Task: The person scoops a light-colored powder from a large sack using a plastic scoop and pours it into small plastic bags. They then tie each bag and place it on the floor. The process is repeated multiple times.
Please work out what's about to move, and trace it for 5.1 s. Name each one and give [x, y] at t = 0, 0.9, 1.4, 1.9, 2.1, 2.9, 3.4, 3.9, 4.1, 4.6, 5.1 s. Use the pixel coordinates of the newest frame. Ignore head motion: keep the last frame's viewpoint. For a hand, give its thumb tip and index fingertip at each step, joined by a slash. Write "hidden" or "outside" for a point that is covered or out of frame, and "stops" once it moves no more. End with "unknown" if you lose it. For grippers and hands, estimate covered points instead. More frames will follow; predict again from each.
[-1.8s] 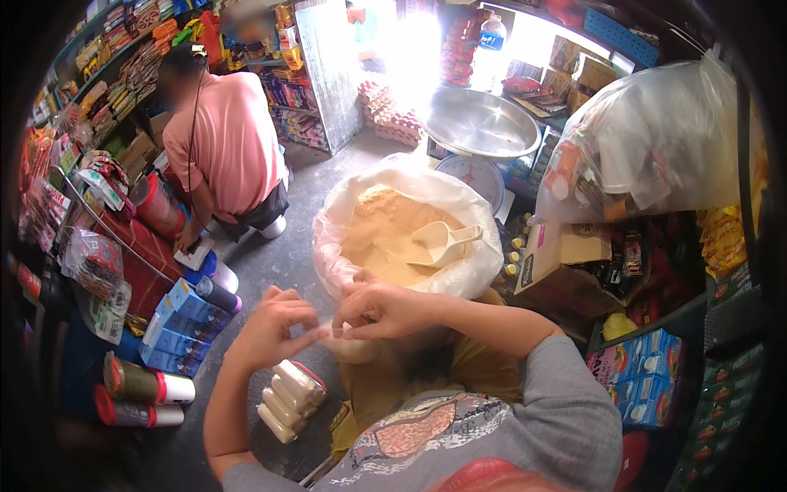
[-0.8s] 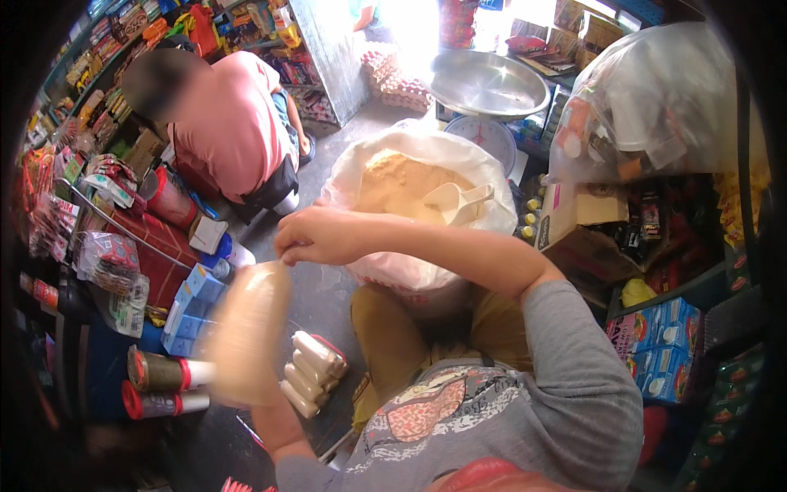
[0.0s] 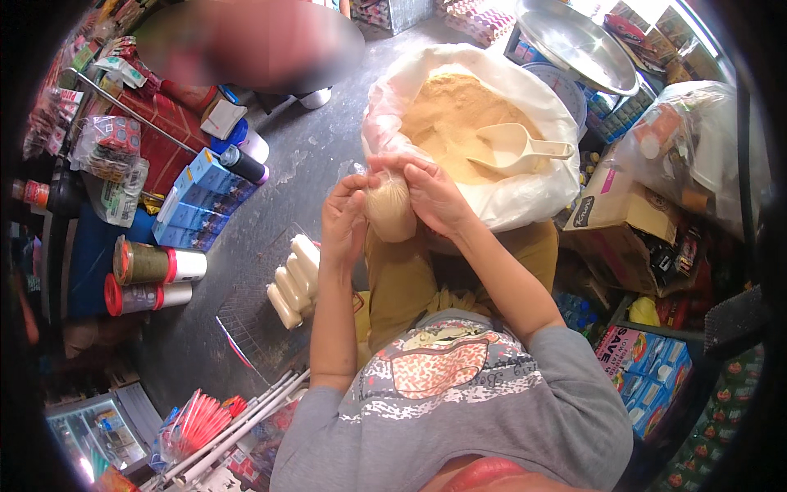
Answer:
small plastic bag of sugar: [390, 207] [374, 225] [378, 222] [377, 214] [374, 218] [378, 221] [374, 223] [346, 208] [288, 239] [298, 270] [295, 273]
left hand: [359, 190]/[364, 183] [353, 200]/[353, 196] [347, 218]/[358, 213] [342, 221]/[344, 209] [333, 211]/[343, 208] [356, 192]/[354, 181] [356, 195]/[363, 191] [392, 216]/[358, 194] [312, 242]/[292, 242] [312, 278]/[291, 279] [341, 362]/[334, 350]
right hand: [399, 168]/[380, 160] [367, 207]/[372, 198] [373, 199]/[381, 187] [388, 183]/[402, 199] [377, 198]/[394, 207] [374, 199]/[374, 192] [367, 198]/[373, 191] [352, 200]/[341, 175] [402, 227]/[382, 201] [454, 257]/[447, 250] [419, 259]/[418, 258]

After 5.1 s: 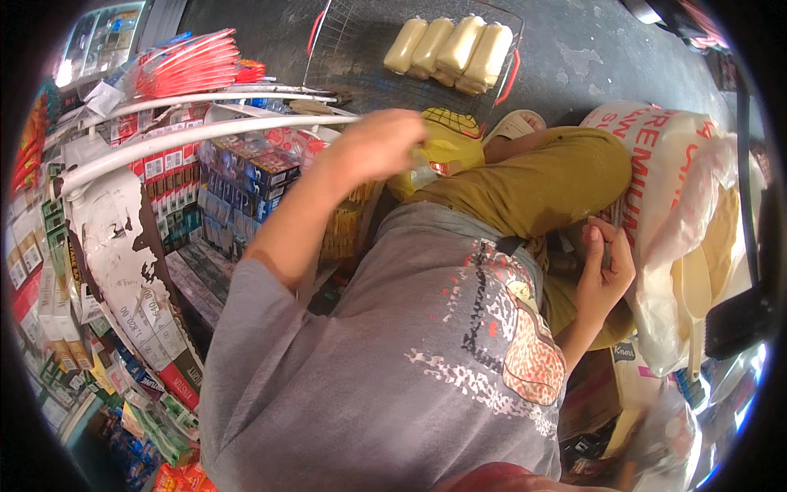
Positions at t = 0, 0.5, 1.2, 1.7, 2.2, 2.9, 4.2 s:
small plastic bag of sugar: hidden [365, 156] [618, 252] [627, 248] [606, 256] [646, 209] [539, 39]
left hand: [410, 164]/[419, 145] [365, 145]/[363, 140] [647, 240]/[642, 229] [621, 238]/[622, 232] [625, 229]/[617, 228] [648, 188]/[647, 187] [476, 28]/[504, 0]
right hand: [597, 229]/[594, 223] [585, 243]/[585, 237] [634, 249]/[633, 249] [646, 251]/[644, 249] [627, 243]/[628, 246] [640, 246]/[642, 253] [680, 332]/[690, 331]

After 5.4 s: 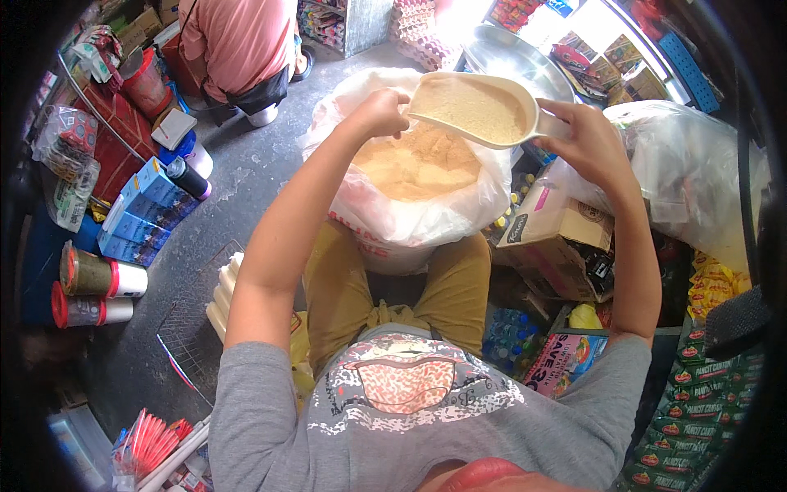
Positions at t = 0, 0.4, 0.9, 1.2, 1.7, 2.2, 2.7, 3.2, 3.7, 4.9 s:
small plastic bag of sugar: [396, 130] [390, 139] [381, 149] [389, 147] [382, 129] [380, 136] [380, 141] [376, 143] [375, 142] [459, 102]
cream plastic scoop: [482, 109] [467, 95] [448, 90] [424, 162] [420, 155] [479, 103] [454, 84] [474, 102] [432, 170] [432, 170]
left hand: [396, 126]/[407, 100] [403, 125]/[412, 96] [390, 129]/[400, 107] [375, 118]/[386, 105] [377, 108]/[392, 89] [389, 117]/[395, 89] [391, 113]/[395, 86] [382, 106]/[388, 87] [381, 106]/[391, 91] [383, 127]/[395, 118]
right hand: [542, 143]/[539, 100] [524, 99]/[509, 62] [468, 63]/[486, 54] [443, 175]/[446, 175] [431, 172]/[447, 165] [545, 128]/[544, 89] [513, 76]/[524, 62] [529, 106]/[528, 76] [398, 118]/[397, 107] [495, 34]/[493, 34]

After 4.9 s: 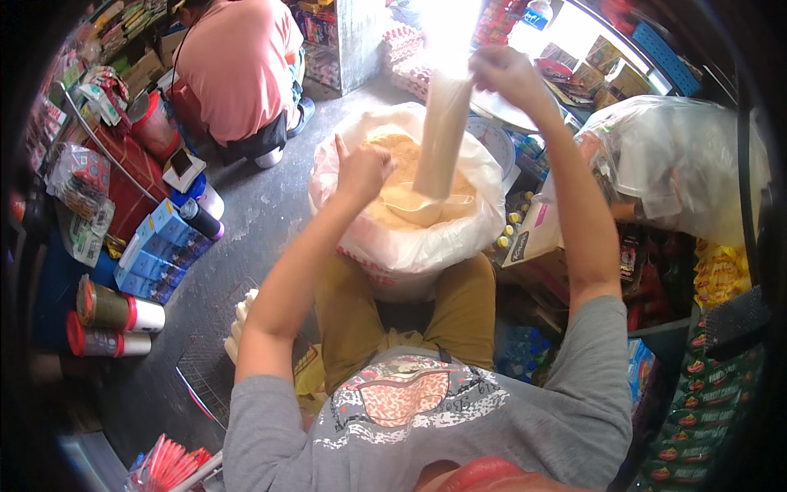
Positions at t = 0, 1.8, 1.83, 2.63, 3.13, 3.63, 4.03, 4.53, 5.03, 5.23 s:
small plastic bag of sugar: [443, 133] [526, 69] [532, 66] [430, 210] [434, 149] [505, 75] [512, 86] [509, 86] [510, 72] [508, 43]
left hand: [378, 164]/[389, 154] [288, 248]/[285, 237] [302, 233]/[299, 218] [430, 170]/[427, 163] [425, 49]/[444, 58] [277, 273]/[272, 262] [282, 312]/[281, 305] [282, 307]/[281, 300] [300, 280]/[300, 270] [348, 186]/[366, 180]
right hand: [467, 62]/[467, 62] [545, 17]/[544, 19] [552, 13]/[552, 17] [401, 136]/[409, 144] [475, 77]/[482, 89] [526, 38]/[528, 44] [543, 51]/[541, 48] [533, 62]/[540, 63] [526, 28]/[514, 25] [538, 5]/[527, 6]

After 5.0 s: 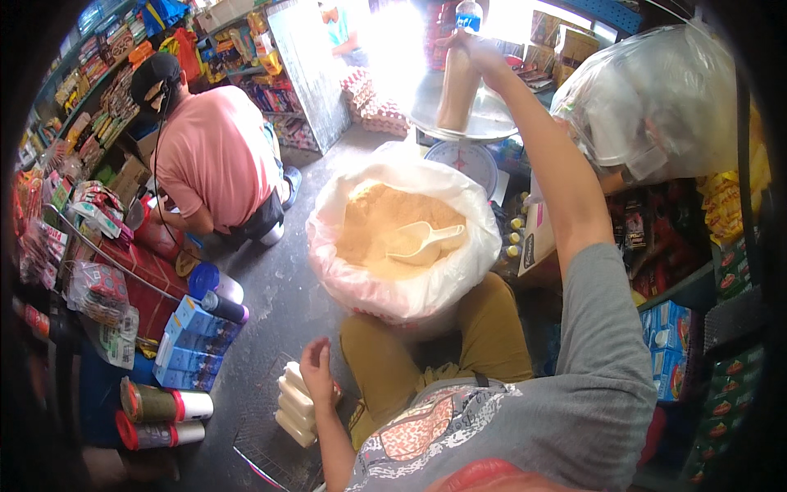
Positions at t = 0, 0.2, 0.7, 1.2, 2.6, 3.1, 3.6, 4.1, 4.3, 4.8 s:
small plastic bag of sugar: [457, 89] [438, 66] [399, 165] [330, 347] [351, 354] [232, 403] [356, 341] [347, 326] [350, 328] [343, 337]
left hand: [327, 347]/[325, 338] [341, 255]/[357, 243] [336, 218]/[378, 198] [317, 340]/[325, 313] [318, 365]/[316, 366] [267, 347]/[267, 343] [326, 337]/[321, 337] [319, 319]/[319, 311] [318, 322]/[314, 315] [312, 325]/[312, 321]
right hand: [455, 40]/[444, 41] [452, 15]/[443, 21] [394, 70]/[392, 99] [299, 321]/[308, 323] [335, 346]/[348, 337] [281, 342]/[272, 341] [348, 325]/[346, 318] [333, 298]/[318, 290] [325, 310]/[317, 308] [322, 325]/[317, 318]

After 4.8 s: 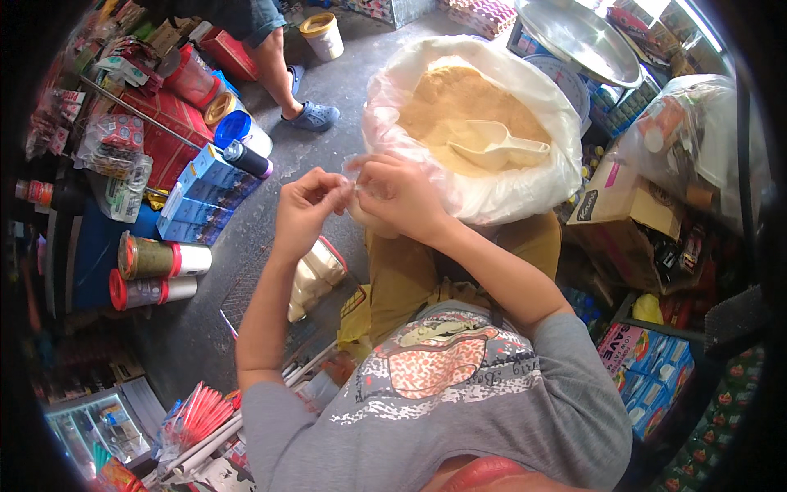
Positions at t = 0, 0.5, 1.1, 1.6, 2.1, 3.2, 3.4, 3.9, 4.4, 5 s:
small plastic bag of sugar: [373, 215] [375, 213] [378, 206] [382, 199] [373, 201] [377, 188] [387, 168] [356, 184] [370, 172] [268, 264]
left hand: [348, 193]/[349, 188] [346, 204]/[355, 199] [339, 212]/[339, 203] [361, 182]/[365, 177] [352, 178]/[353, 178] [351, 172]/[345, 157] [384, 197]/[352, 170] [377, 212]/[370, 208] [382, 185]/[364, 192] [249, 259]/[242, 255]
right hand: [360, 196]/[357, 185] [365, 194]/[367, 180] [372, 179]/[388, 191] [367, 172]/[370, 169] [366, 183]/[366, 175] [377, 176]/[378, 170] [366, 185]/[360, 160] [382, 232]/[372, 212] [399, 243]/[388, 227] [399, 228]/[389, 215]

